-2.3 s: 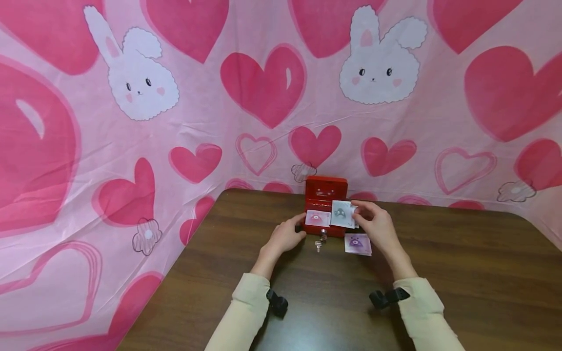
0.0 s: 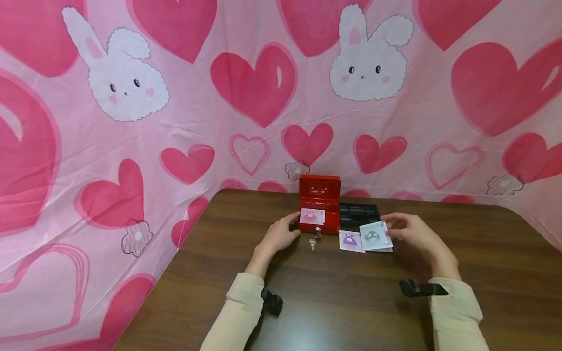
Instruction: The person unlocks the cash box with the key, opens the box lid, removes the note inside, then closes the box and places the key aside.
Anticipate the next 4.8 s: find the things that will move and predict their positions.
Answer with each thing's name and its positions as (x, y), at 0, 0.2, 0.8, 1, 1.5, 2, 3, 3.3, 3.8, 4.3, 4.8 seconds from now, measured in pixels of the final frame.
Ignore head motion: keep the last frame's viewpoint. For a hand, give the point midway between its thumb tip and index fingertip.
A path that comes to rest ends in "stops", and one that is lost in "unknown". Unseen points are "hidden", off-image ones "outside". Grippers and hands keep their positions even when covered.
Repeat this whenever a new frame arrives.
right hand: (385, 227) (388, 230) (389, 234) (389, 231) (378, 226) (360, 221) (333, 217) (330, 215) (323, 217) stops

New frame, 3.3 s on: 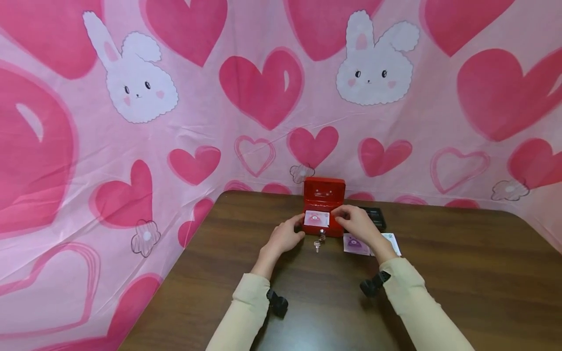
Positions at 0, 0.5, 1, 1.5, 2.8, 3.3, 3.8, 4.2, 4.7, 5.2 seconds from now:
pink banknotes: (317, 218) (317, 218) (316, 219) (316, 220) (315, 217) (316, 215) (319, 211) (323, 213) (327, 216) (330, 217)
right hand: (335, 217) (328, 219) (327, 220) (326, 217) (324, 215) (325, 209) (328, 206) (333, 207) (338, 209) (344, 211)

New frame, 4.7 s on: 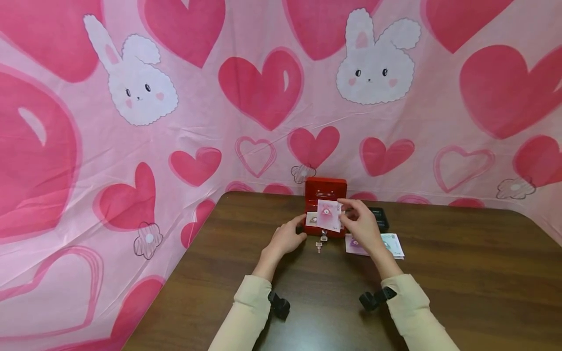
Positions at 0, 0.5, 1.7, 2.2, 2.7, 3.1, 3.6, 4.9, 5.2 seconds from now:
pink banknotes: (329, 215) (332, 217) (350, 239) (356, 258) (363, 265) stops
right hand: (340, 208) (345, 210) (361, 228) (366, 245) (374, 255) (373, 242) (363, 232) (336, 216) (332, 215)

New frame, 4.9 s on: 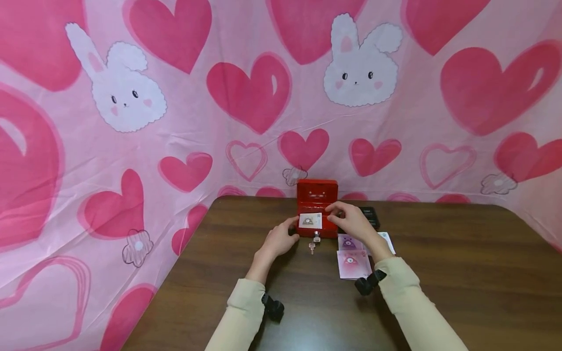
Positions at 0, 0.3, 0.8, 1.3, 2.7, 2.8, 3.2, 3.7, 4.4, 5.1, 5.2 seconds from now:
beige banknotes: (310, 220) (310, 220) (310, 221) (309, 221) (319, 211) (320, 212) (326, 214) (335, 218) (349, 225) (376, 248) (379, 253)
right hand: (328, 215) (324, 215) (323, 221) (317, 219) (329, 210) (331, 211) (337, 212) (345, 216) (360, 222) (390, 243) (392, 246)

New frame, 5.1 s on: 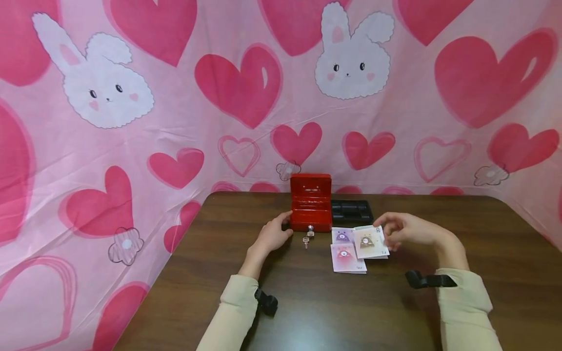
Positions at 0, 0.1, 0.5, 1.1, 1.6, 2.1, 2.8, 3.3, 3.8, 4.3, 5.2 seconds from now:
beige banknotes: (370, 242) (373, 246) (379, 255) stops
right hand: (383, 237) (385, 240) (390, 250) (389, 253) (386, 239) (375, 226) (372, 218) (367, 219) (368, 217) (374, 212) (362, 215)

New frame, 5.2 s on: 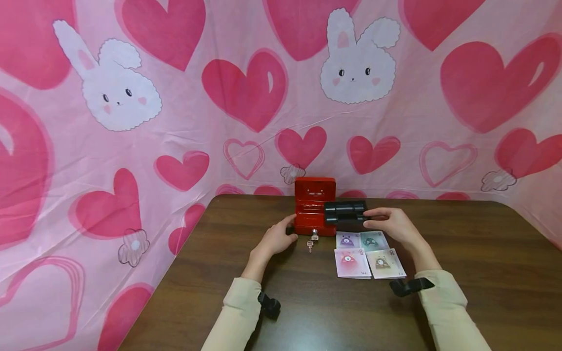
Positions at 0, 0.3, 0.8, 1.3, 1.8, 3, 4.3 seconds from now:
black coin tray: (346, 213) (337, 215) (327, 214) (316, 215) stops
left hand: (297, 226) (297, 225) (296, 226) (296, 228) (297, 227) (297, 226) (302, 189)
right hand: (366, 220) (356, 220) (344, 220) (332, 221) (331, 225) (334, 224) (335, 189)

